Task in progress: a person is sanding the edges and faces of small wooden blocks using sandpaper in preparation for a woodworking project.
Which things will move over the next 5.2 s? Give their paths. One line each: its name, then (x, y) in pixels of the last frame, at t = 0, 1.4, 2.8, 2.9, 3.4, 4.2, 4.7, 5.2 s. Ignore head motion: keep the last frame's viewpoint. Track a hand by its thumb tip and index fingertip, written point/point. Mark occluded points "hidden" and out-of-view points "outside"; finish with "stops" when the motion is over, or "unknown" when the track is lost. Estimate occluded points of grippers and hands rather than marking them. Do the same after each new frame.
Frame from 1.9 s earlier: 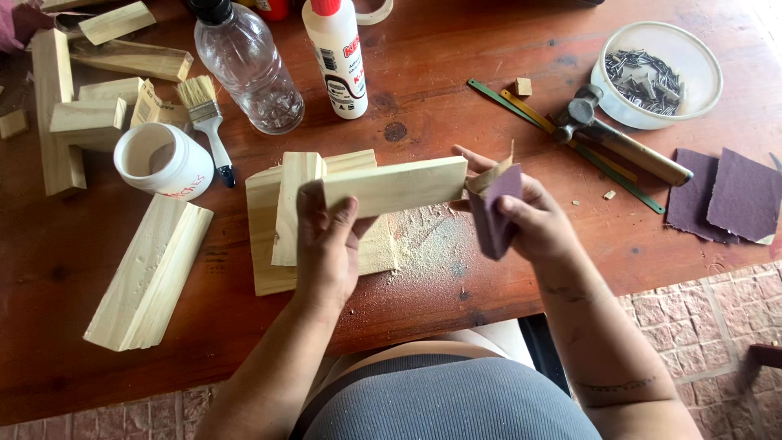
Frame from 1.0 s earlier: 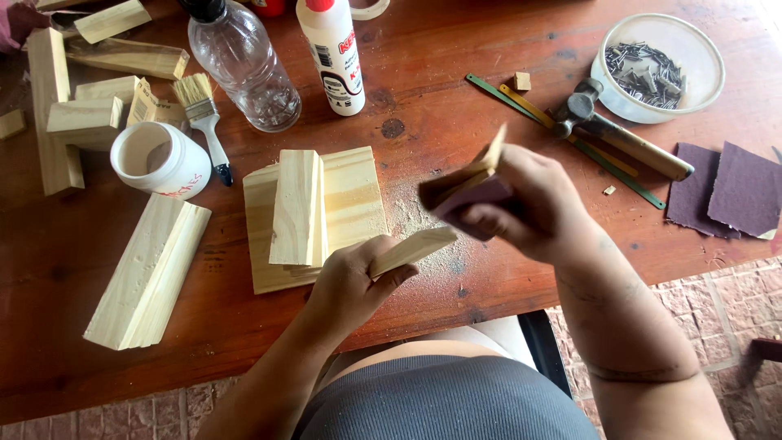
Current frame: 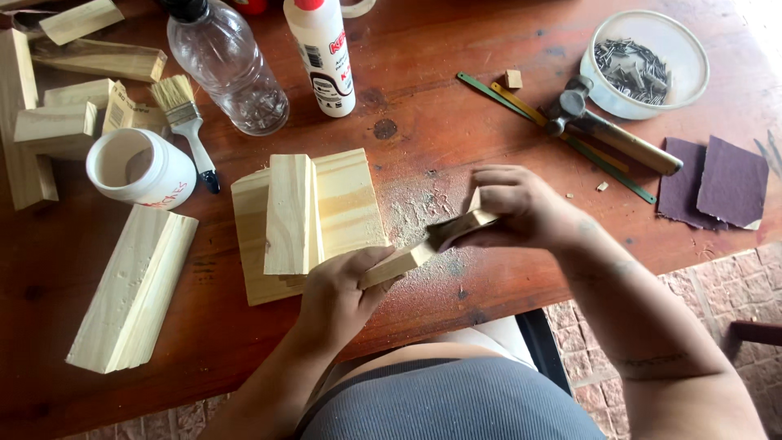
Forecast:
purple sandpaper-wrapped sanding block: (462, 226) (443, 231) (445, 227) (449, 225) (459, 224) (460, 226) (459, 223) (464, 215)
pale rectangular wooden block: (396, 264) (333, 204) (303, 203) (326, 200) (357, 214) (365, 214) (250, 222) (196, 293)
left hand: (396, 270)/(387, 254) (289, 193)/(352, 172) (334, 235)/(296, 171) (353, 231)/(325, 171) (382, 235)/(340, 180) (386, 238)/(351, 197) (273, 236)/(226, 193) (223, 291)/(186, 282)
right hand: (453, 240)/(466, 219) (447, 234)/(456, 224) (432, 231)/(471, 224) (438, 230)/(476, 223) (443, 228)/(488, 224) (447, 229)/(490, 227) (448, 228)/(477, 219) (445, 227)/(477, 227)

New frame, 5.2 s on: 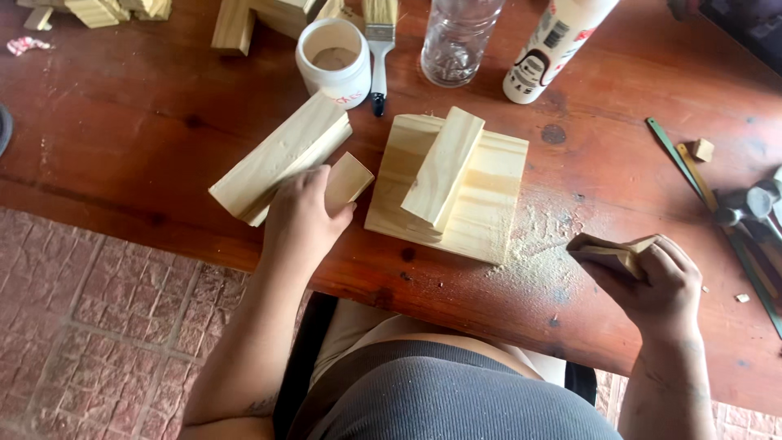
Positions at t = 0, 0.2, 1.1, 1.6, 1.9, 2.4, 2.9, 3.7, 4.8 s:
purple sandpaper-wrapped sanding block: (608, 254) (605, 253) (591, 251) (613, 261) (614, 264) (618, 262) (604, 289) (631, 253) (689, 199)
pale rectangular wooden block: (330, 196) (316, 185) (293, 163) stops
pale rectangular wooden block: (442, 166) (442, 166) (442, 166) (453, 137) (488, 144) (560, 200) (593, 250) (583, 228) (586, 229)
left hand: (348, 205)/(328, 181) (340, 191)/(319, 160) (409, 181)/(393, 143) (447, 163)/(432, 136) (492, 158)/(468, 126) (556, 216)/(542, 194) (609, 267)/(599, 244) (590, 248)/(579, 224) (598, 240)/(579, 231)
right hand: (580, 256)/(616, 272) (582, 256)/(627, 279) (569, 258)/(624, 278) (593, 265)/(646, 289) (594, 261)/(609, 248) (632, 258)/(621, 254) (600, 294)/(597, 280) (615, 257)/(616, 248) (692, 191)/(694, 189)

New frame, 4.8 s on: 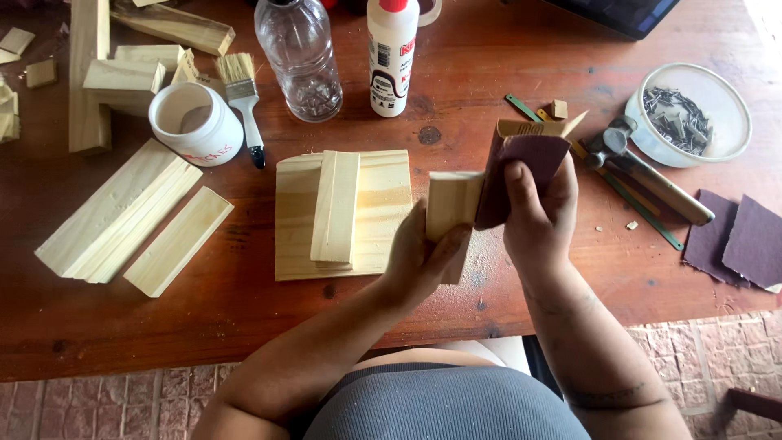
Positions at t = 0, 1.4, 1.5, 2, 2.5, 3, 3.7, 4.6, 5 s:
purple sandpaper-wrapped sanding block: (519, 169) (478, 243) (470, 244) (468, 243) (457, 239) (458, 249) (508, 196) (482, 251) (462, 245)
pale rectangular wooden block: (452, 220) (393, 185) (410, 192) (414, 204) (405, 201) (408, 194) (446, 235) (378, 175) (405, 199)
left hand: (463, 228)/(452, 222) (404, 184)/(396, 173) (430, 201)/(417, 186) (431, 209)/(423, 198) (419, 208)/(407, 195) (415, 201)/(410, 192) (457, 242)/(452, 232) (385, 170)/(379, 154) (422, 201)/(414, 190)
right hand: (517, 161)/(521, 158) (469, 239)/(467, 230) (460, 240)/(461, 232) (450, 246)/(448, 249) (444, 239)/(446, 230) (445, 248)/(444, 241) (503, 187)/(505, 179) (463, 250)/(474, 249) (452, 239)/(449, 231)

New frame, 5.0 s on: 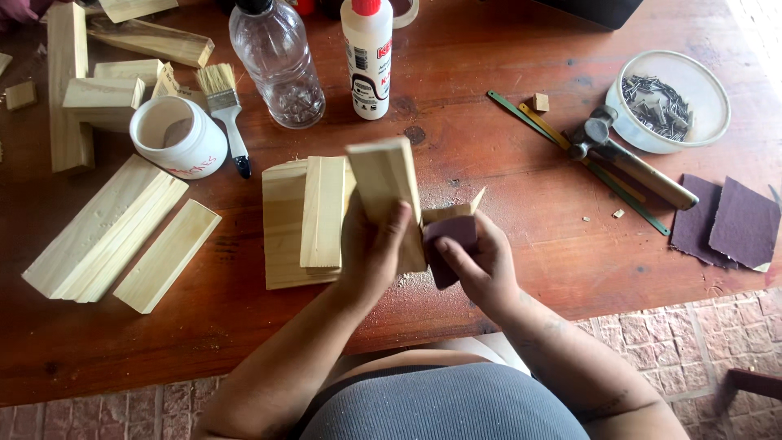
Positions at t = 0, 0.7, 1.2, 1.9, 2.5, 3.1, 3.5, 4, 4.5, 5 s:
purple sandpaper-wrapped sanding block: (450, 243) (524, 152) (519, 171) (419, 227) (457, 243) (455, 247) (473, 203) (490, 208) (464, 234) (454, 237)
pale rectangular wooden block: (389, 200) (406, 228) (416, 225) (419, 229) (384, 208) (396, 211) (418, 227) (428, 223) (406, 209) (399, 204)
left hand: (406, 202)/(399, 191) (404, 205)/(443, 212) (396, 195)/(445, 183) (399, 223)/(426, 224) (342, 195)/(398, 169) (389, 200)/(397, 177) (418, 222)/(433, 212) (440, 227)/(431, 206) (410, 203)/(412, 189) (403, 200)/(405, 200)
right hand: (440, 237)/(436, 229) (531, 135)/(524, 143) (521, 154)/(518, 156) (414, 234)/(445, 234) (450, 257)/(480, 256) (454, 242)/(447, 236) (465, 197)/(464, 188) (463, 205)/(469, 202) (447, 232)/(451, 229) (444, 227)/(447, 234)

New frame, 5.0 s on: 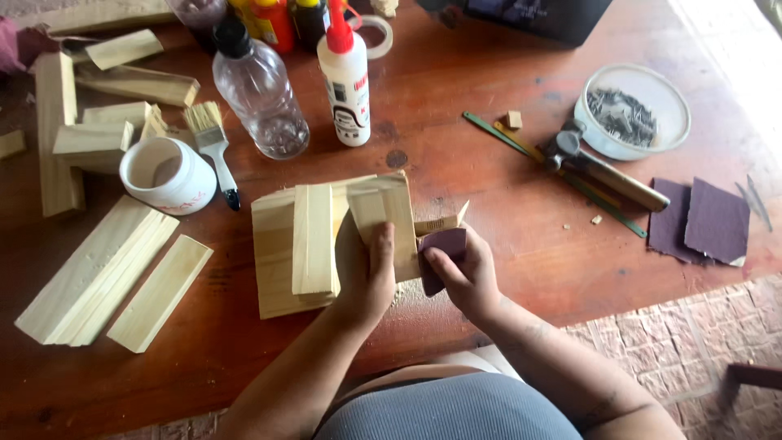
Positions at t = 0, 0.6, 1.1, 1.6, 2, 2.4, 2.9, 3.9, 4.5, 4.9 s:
purple sandpaper-wrapped sanding block: (441, 253) (468, 200) (437, 241) (445, 260) (443, 224) (494, 182) (485, 219) (427, 254) (418, 227) (422, 249)
pale rectangular wooden block: (385, 226) (415, 243) (381, 213) (334, 194) (390, 213) (385, 214) (366, 209) (379, 218) (398, 230) (381, 208)
left hand: (387, 223)/(391, 222) (424, 242)/(430, 235) (373, 212)/(386, 210) (325, 190)/(337, 181) (388, 215)/(390, 219) (374, 199)/(376, 182) (342, 189)/(356, 187) (353, 221)/(364, 188) (384, 232)/(390, 195) (380, 219)/(392, 182)
right hand: (431, 244)/(434, 250) (457, 192)/(454, 189) (426, 238)/(427, 231) (428, 263)/(428, 257) (442, 204)/(443, 201) (499, 166)/(496, 166) (485, 203)/(484, 210) (419, 259)/(443, 257) (410, 232)/(437, 227) (400, 259)/(408, 247)

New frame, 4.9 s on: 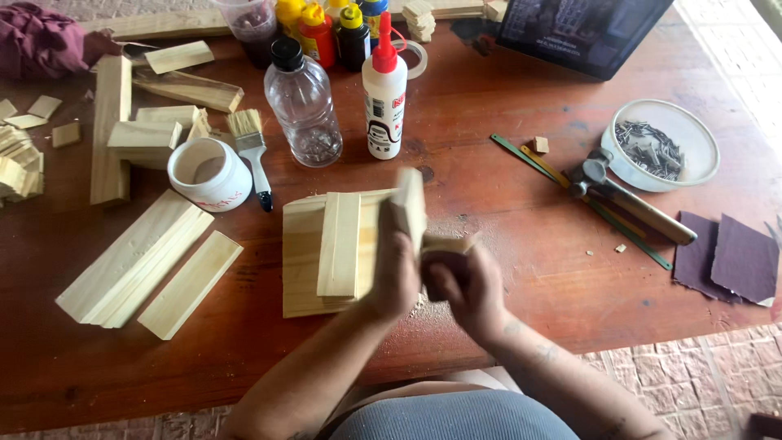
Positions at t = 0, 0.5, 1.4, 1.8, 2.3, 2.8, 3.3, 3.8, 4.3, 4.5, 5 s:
purple sandpaper-wrapped sanding block: (445, 263) (473, 222) (462, 211) (455, 205) (465, 209) (463, 223) (418, 242) (422, 260) (425, 264) (479, 236) (487, 181)
pale rectangular wooden block: (409, 220) (444, 253) (433, 249) (425, 248) (426, 246) (428, 244) (388, 217) (373, 204) (376, 217) (383, 234) (423, 258)
left hand: (408, 230)/(421, 197) (425, 250)/(453, 224) (420, 237)/(433, 210) (392, 245)/(428, 206) (396, 249)/(436, 219) (398, 256)/(424, 220) (358, 223)/(391, 206) (338, 210)/(361, 172) (339, 220)/(379, 193) (347, 230)/(392, 204) (392, 245)/(427, 228)
right hand: (424, 271)/(432, 260) (466, 224)/(483, 208) (453, 221)/(476, 205) (440, 209)/(470, 193) (453, 220)/(480, 201) (449, 234)/(481, 225) (398, 252)/(439, 240) (404, 271)/(437, 264) (419, 270)/(452, 271) (467, 246)/(499, 252) (474, 186)/(518, 194)

